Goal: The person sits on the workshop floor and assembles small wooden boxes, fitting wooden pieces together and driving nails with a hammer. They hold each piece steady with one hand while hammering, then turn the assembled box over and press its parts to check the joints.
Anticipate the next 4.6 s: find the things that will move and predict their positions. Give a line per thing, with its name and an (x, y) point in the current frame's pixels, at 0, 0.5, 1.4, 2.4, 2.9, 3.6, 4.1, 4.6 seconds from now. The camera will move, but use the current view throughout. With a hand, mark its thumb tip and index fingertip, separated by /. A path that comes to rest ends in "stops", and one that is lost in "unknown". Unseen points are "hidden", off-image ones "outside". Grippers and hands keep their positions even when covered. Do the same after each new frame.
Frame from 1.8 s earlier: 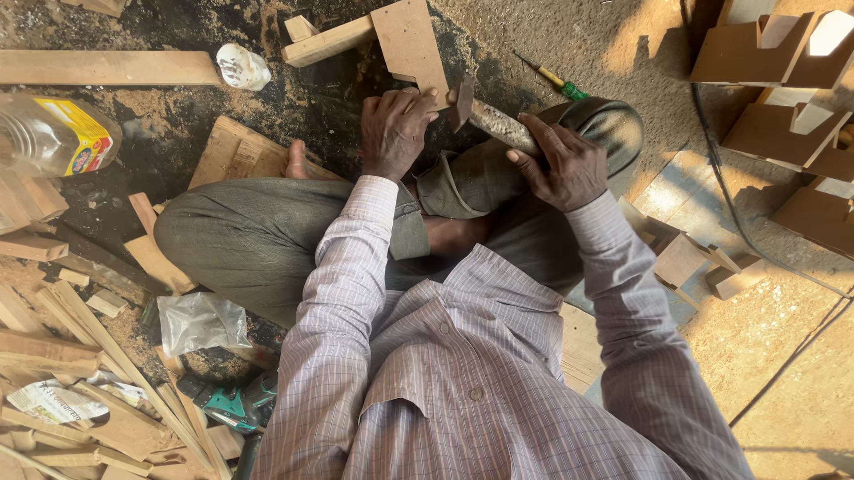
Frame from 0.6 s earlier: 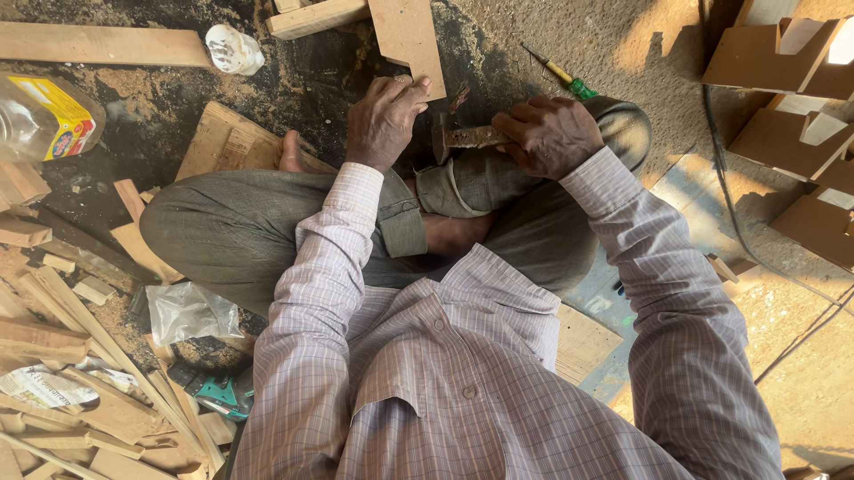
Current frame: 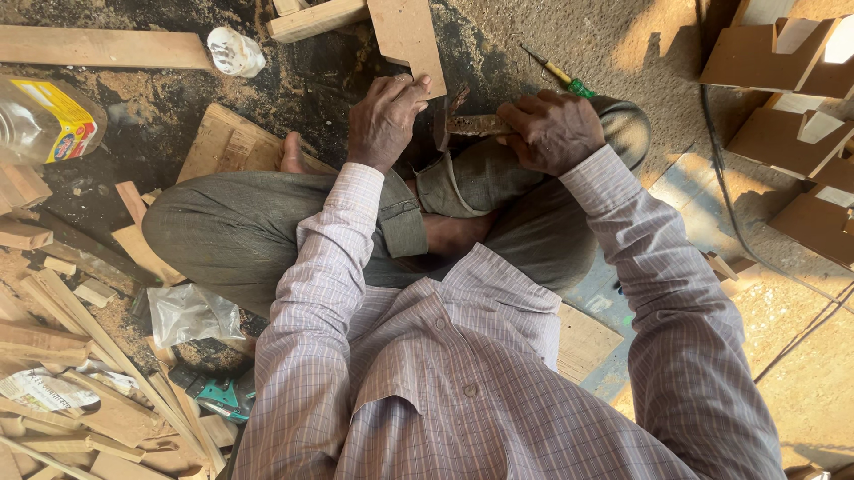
hammer with wooden handle: (474, 125) (474, 123) (513, 73) (546, 45) (546, 45) (543, 22) (475, 100) (481, 89)
notched wooden box assembly with long back board: (392, 29) (391, 28) (392, 26) (394, 27) (379, 42) (376, 33) (385, 34) (391, 29)
left hand: (423, 105)/(424, 80) (420, 100)/(425, 75) (441, 97)/(422, 56) (424, 102)/(420, 59) (433, 96)/(414, 56) (432, 88)/(402, 27) (440, 82)/(423, 7) (455, 79)/(429, 1)
right hand: (499, 138)/(510, 116) (499, 137)/(507, 109) (529, 90)/(540, 70) (440, 97)/(429, 74) (461, 63)/(464, 22) (543, 23)/outside (472, 106)/(497, 89) (477, 94)/(503, 77)

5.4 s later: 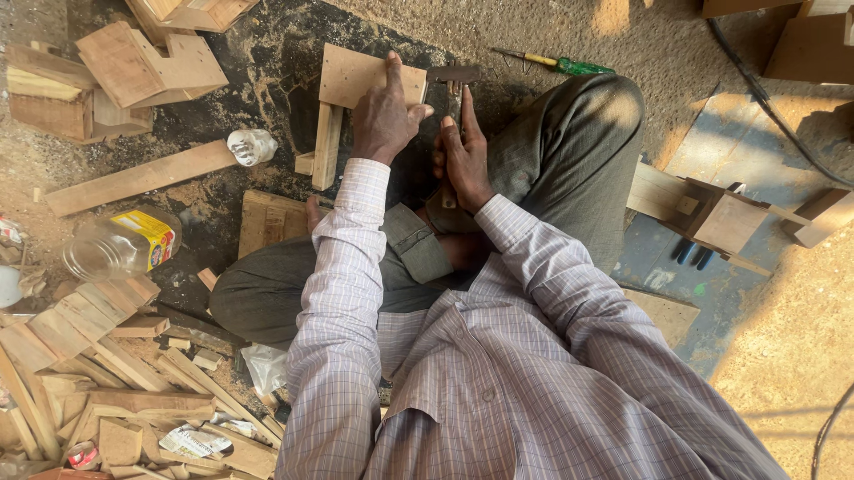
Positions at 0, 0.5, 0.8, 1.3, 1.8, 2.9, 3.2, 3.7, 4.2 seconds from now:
hammer with wooden handle: (454, 107) (455, 109) (463, 108) (469, 97) (453, 90) (448, 90) (438, 95) (454, 77) (446, 92)
left hand: (430, 107)/(386, 52) (431, 108)/(385, 51) (425, 102)/(385, 53) (419, 98)/(384, 56) (423, 99)/(398, 75) stops
right hand: (449, 120)/(473, 89) (450, 123)/(472, 93) (458, 121)/(479, 92) (458, 116)/(486, 77) (464, 120)/(456, 69) (475, 114)/(454, 81) (466, 118)/(443, 83) (465, 111)/(448, 77) (474, 118)/(449, 88)

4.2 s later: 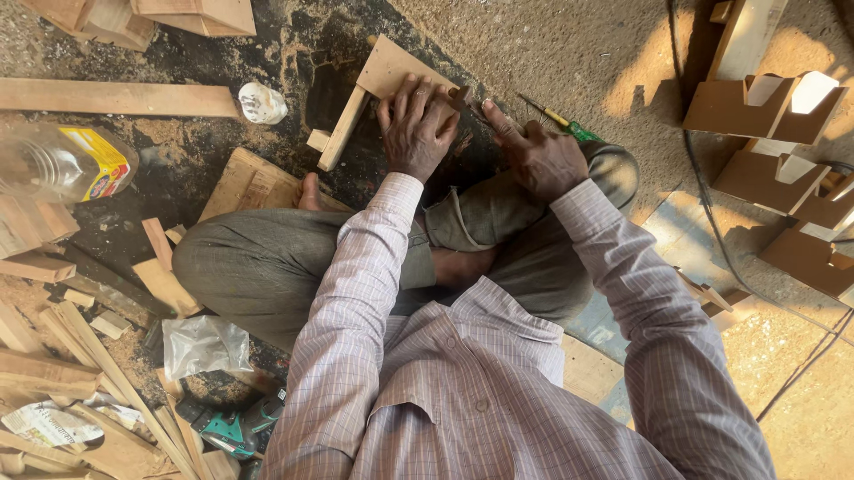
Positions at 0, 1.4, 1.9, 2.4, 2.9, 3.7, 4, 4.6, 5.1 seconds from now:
hammer with wooden handle: (483, 115) (482, 120) (497, 107) (485, 113) (483, 115) (545, 84) (544, 86) (525, 90) (499, 83)
notched wooden box assembly with long back board: (394, 80) (394, 81) (393, 80) (391, 78) (391, 80) (397, 83) (399, 86) (396, 91) (413, 108)
left hand: (453, 116)/(440, 89) (454, 118)/(441, 91) (456, 118)/(442, 90) (454, 121)/(441, 90) (453, 120)/(441, 90) (456, 115)/(443, 84) (452, 129)/(441, 90) (444, 133)/(429, 125) (445, 164)/(437, 153)
right hand: (503, 145)/(494, 111) (503, 146)/(492, 111) (504, 140)/(503, 101) (504, 143)/(497, 106) (502, 143)/(494, 108) (544, 110)/(569, 69) (542, 112)/(568, 69) (527, 116)/(550, 74) (474, 118)/(523, 60)

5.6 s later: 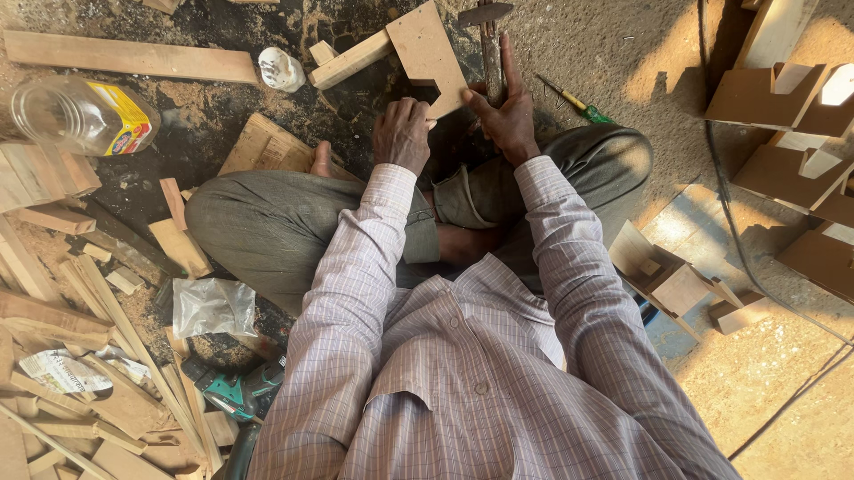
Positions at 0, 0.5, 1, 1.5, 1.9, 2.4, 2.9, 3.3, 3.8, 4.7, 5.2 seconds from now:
hammer with wooden handle: (491, 56) (487, 61) (486, 60) (478, 67) (480, 66) (480, 66) (479, 60) (515, 61) (511, 78) (467, 114) (454, 120)
left hand: (428, 123)/(423, 109) (426, 123)/(422, 111) (383, 137)/(356, 113) (212, 281)/(214, 277) (221, 267)/(205, 283) (163, 241)/(149, 238) (413, 105)/(412, 92) (418, 107)/(411, 91) (420, 107)/(412, 92) (428, 112)/(417, 105) (426, 114)/(414, 104)
right hand: (463, 95)/(508, 33) (459, 96)/(502, 38) (460, 99)/(500, 42) (459, 106)/(498, 47) (459, 103)/(498, 44) (456, 97)/(496, 43) (454, 96)/(495, 43) (510, 92)/(556, 58) (509, 110)/(523, 79) (480, 148)/(481, 104) (473, 150)/(468, 108)

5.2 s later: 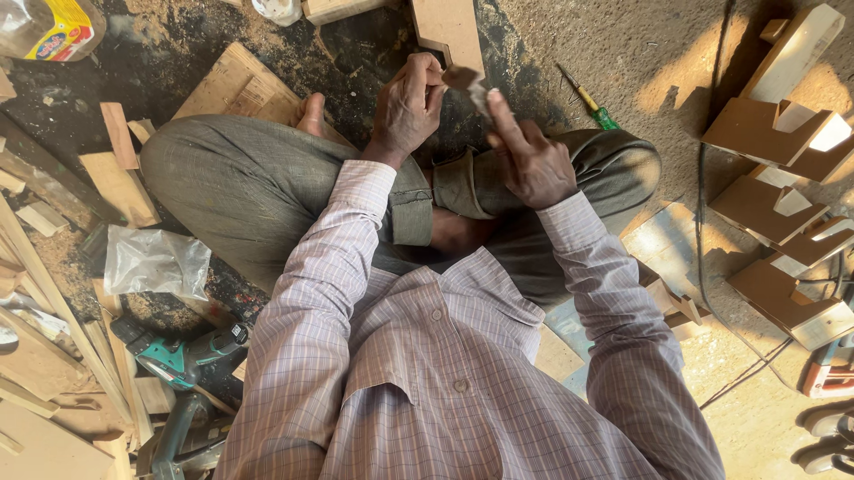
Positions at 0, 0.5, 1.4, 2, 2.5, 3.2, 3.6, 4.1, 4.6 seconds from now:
hammer with wooden handle: (480, 100) (496, 98) (477, 95) (491, 88) (508, 104) (517, 104) (481, 95) (527, 97) (474, 95)
right hand: (493, 137)/(501, 90) (498, 131)/(507, 85) (493, 129)/(492, 84) (499, 124)/(510, 78) (496, 127)/(503, 81) (511, 123)/(518, 76) (500, 131)/(495, 88) (518, 120)/(529, 75) (500, 127)/(499, 85)

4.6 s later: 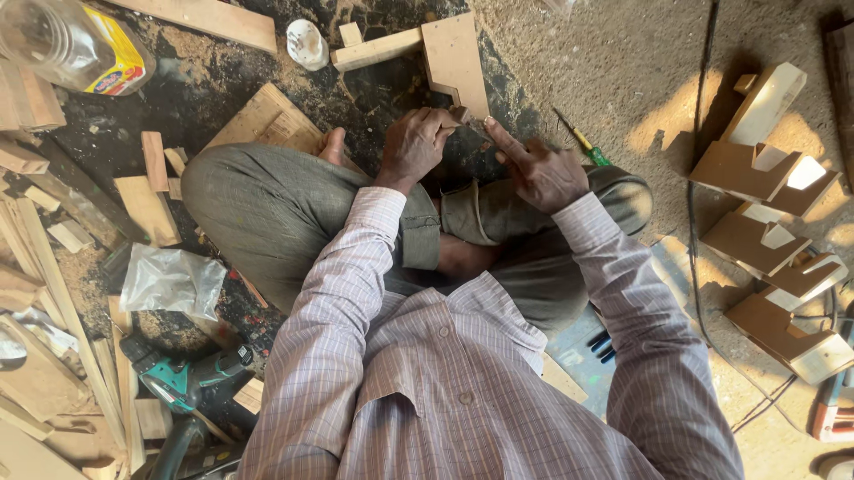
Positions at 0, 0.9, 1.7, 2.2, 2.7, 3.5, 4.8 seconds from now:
hammer with wooden handle: (480, 131) (482, 128) (562, 103) (557, 104) (548, 105) (507, 138) (505, 148)
notched wooden box assembly with long back board: (443, 61) (442, 60) (427, 123) (426, 137) stops
left hand: (450, 130)/(442, 120) (450, 130)/(440, 121) (445, 93)/(428, 76) (453, 179)/(417, 159) (454, 163)/(440, 154) (447, 164)/(430, 134) (448, 163)/(433, 139)
right hand: (504, 159)/(503, 122) (496, 162)/(495, 120) (553, 134)/(585, 98) (548, 129)/(580, 94) (541, 129)/(573, 98) (467, 176)/(527, 126) (467, 175)/(525, 135)

